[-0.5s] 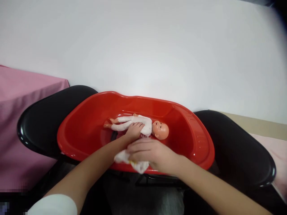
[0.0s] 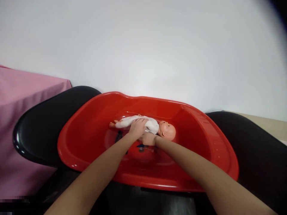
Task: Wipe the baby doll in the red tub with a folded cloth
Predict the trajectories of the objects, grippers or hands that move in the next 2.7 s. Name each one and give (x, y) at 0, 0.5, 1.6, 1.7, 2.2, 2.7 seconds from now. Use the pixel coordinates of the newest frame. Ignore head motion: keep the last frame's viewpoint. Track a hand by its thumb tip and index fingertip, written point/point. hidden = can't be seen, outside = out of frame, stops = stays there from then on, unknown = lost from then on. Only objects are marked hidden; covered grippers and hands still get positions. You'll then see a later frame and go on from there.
white cloth: (153, 146) (155, 136) (158, 134) (157, 136) (148, 134) (156, 136)
left hand: (145, 126)/(148, 121) (142, 126)/(145, 123) (139, 123)/(142, 121) stops

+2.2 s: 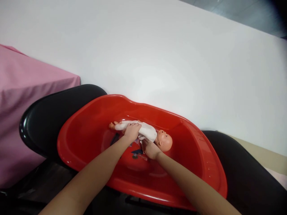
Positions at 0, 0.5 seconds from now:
white cloth: (143, 141) (152, 144)
right hand: (144, 150)/(142, 144) (148, 156)/(149, 157)

